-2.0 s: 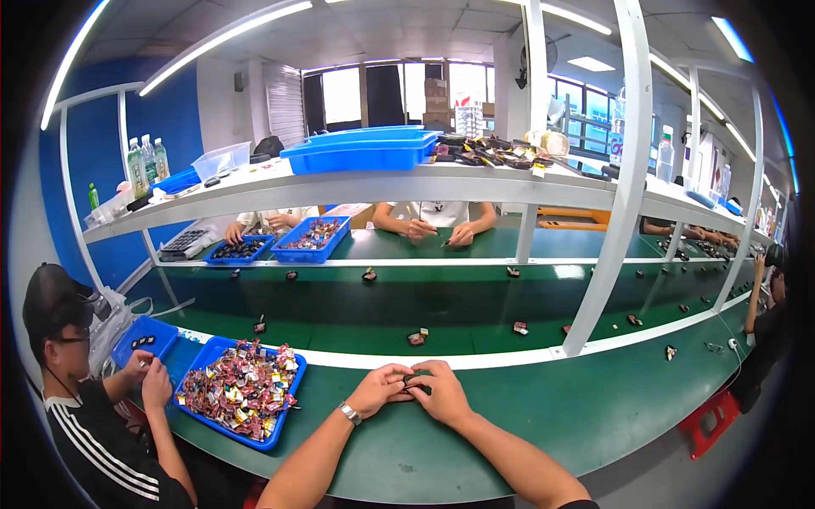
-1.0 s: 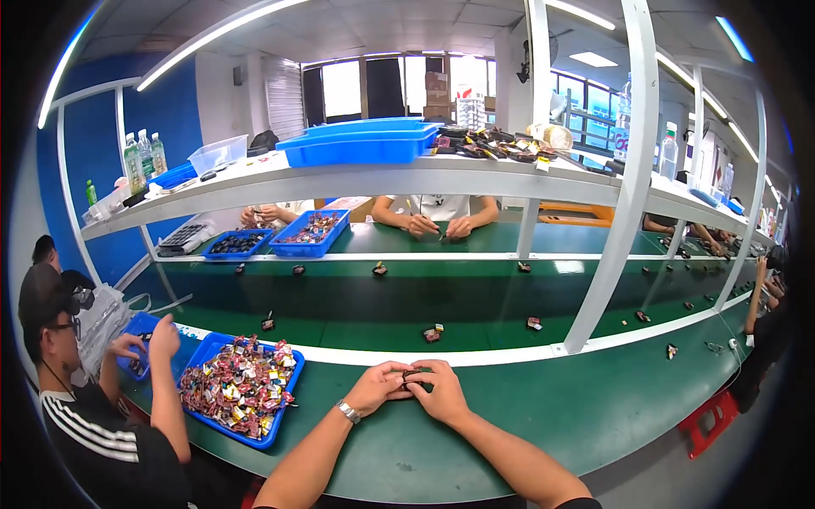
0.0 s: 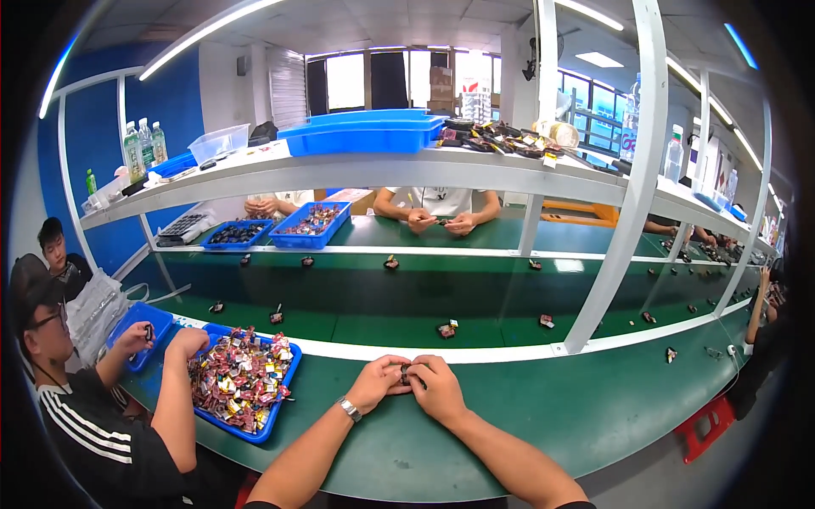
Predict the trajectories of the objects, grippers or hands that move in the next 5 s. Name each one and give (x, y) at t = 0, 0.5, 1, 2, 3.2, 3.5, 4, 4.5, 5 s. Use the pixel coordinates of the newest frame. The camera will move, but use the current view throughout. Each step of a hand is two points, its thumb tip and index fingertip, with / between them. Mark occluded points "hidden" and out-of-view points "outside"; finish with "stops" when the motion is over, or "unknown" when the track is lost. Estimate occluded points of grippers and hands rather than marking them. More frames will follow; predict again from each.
small black shell with red circuit board: (406, 374) (411, 375) (420, 378) (502, 325) stops
small black shell with red circuit board: (446, 330) (446, 330) (446, 330) (460, 328) (389, 381) (401, 375) (417, 372) (420, 375) (426, 372)
left hand: (401, 371)/(408, 362) (402, 371)/(408, 363) (405, 371)/(408, 366) (394, 366)/(399, 366) (405, 384)/(416, 379) (403, 375)/(414, 367) (407, 389)/(417, 373) (407, 387)/(415, 375) (403, 383)/(411, 372)
right hand: (412, 376)/(411, 369) (410, 377)/(411, 369) (416, 373)/(416, 362) (466, 339)/(488, 325) (419, 403)/(409, 375) (415, 391)/(412, 377) (418, 389)/(416, 385) (414, 395)/(414, 390) (411, 390)/(410, 383)

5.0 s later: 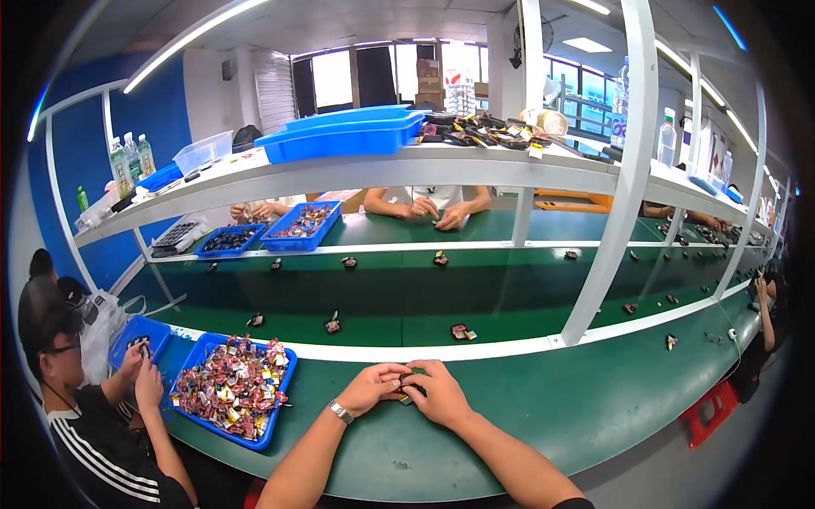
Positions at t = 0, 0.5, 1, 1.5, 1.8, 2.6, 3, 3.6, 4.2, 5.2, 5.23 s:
small black shell with red circuit board: (405, 384) (406, 382) (407, 380) (403, 378) (403, 380) (404, 381) (405, 382) (406, 384) (409, 383) (456, 337) (456, 337)
right hand: (408, 390)/(406, 382) (404, 391)/(400, 381) (408, 385)/(404, 377) (405, 388)/(399, 375) (410, 382)/(408, 372) (414, 378)/(412, 372) (410, 381)/(412, 373) (408, 380)/(410, 376) (408, 379)/(410, 374) (455, 330)/(461, 326) (459, 329)/(464, 325)

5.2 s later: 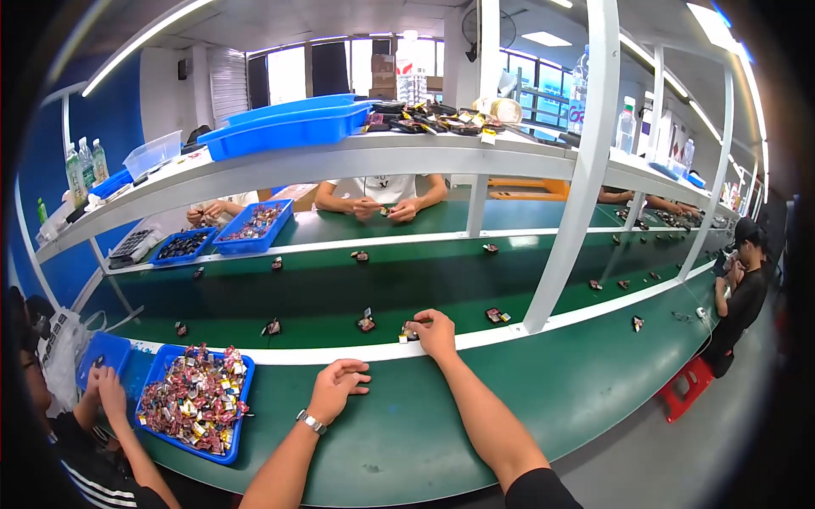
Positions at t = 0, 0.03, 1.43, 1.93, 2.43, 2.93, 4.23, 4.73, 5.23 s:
small black shell with red circuit board: (411, 332) (410, 332) (491, 365) stops
small black shell with red circuit board: (365, 323) (365, 323) (331, 395) (346, 400) (341, 402) (349, 405) stops
right hand: (410, 324)/(416, 319) (414, 323)/(420, 318) (371, 383)/(368, 360) (373, 372)/(372, 363) (375, 378)/(372, 373) (374, 380)/(371, 374) (371, 377)/(367, 371) (372, 374)/(368, 370) (373, 381)/(371, 376)

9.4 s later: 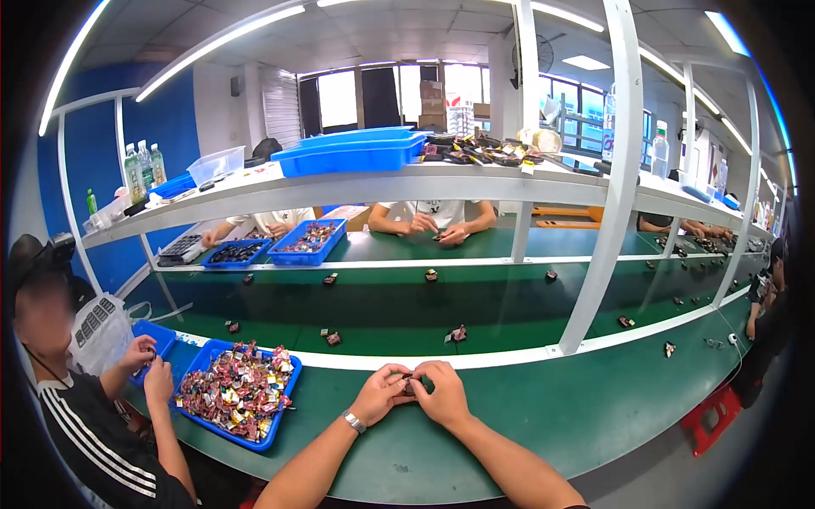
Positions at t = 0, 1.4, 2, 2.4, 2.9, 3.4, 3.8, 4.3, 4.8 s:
small black shell with red circuit board: (410, 382) (407, 383) (405, 383) (406, 385) (406, 382) (422, 378) (447, 342) (474, 345) (474, 345)
small black shell with red circuit board: (458, 335) (458, 335) (458, 335) (458, 335) (458, 335) (458, 335) (458, 335) (509, 330) (466, 365)
left hand: (404, 382)/(408, 372) (403, 385)/(407, 373) (403, 381)/(405, 371) (402, 379)/(404, 373) (403, 380)/(405, 372) (399, 377)/(400, 369) (389, 375)/(391, 375) (389, 376)/(391, 377) (384, 363)/(387, 360)
right hand: (415, 382)/(418, 377) (412, 387)/(412, 381) (410, 384)/(411, 378) (408, 386)/(410, 378) (409, 383)/(410, 377) (425, 376)/(427, 368) (446, 337)/(452, 334) (516, 340)/(533, 322) (475, 356)/(483, 333)

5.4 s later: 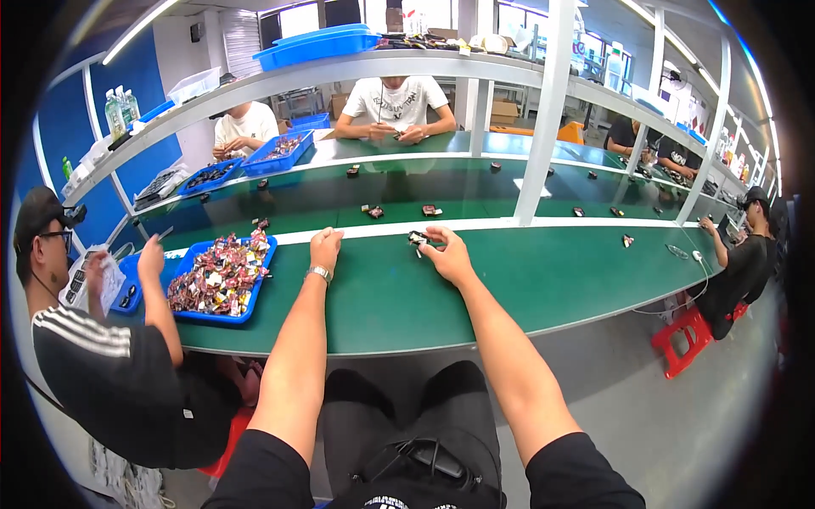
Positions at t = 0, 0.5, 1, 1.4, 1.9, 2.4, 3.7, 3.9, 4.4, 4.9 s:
small black shell with red circuit board: (418, 239) (410, 347) (430, 365) (370, 251) (352, 190) (355, 199) (365, 187) (367, 187) (364, 185) (360, 181)
left hand: (341, 229)/(334, 241) (325, 256)/(316, 271) (316, 258)/(304, 272) (387, 236)/(395, 248) (378, 247)/(384, 247) (378, 258)/(386, 244) (374, 255)/(384, 243) (373, 253)/(383, 242) stops
right hand: (423, 246)/(428, 229) (425, 255)/(431, 239) (450, 248)/(452, 229) (415, 259)/(408, 232) (395, 252)/(381, 229) (391, 255)/(390, 249) (384, 258)/(384, 255) (382, 256)/(381, 252) (382, 257)/(380, 250) (379, 254)/(375, 244)

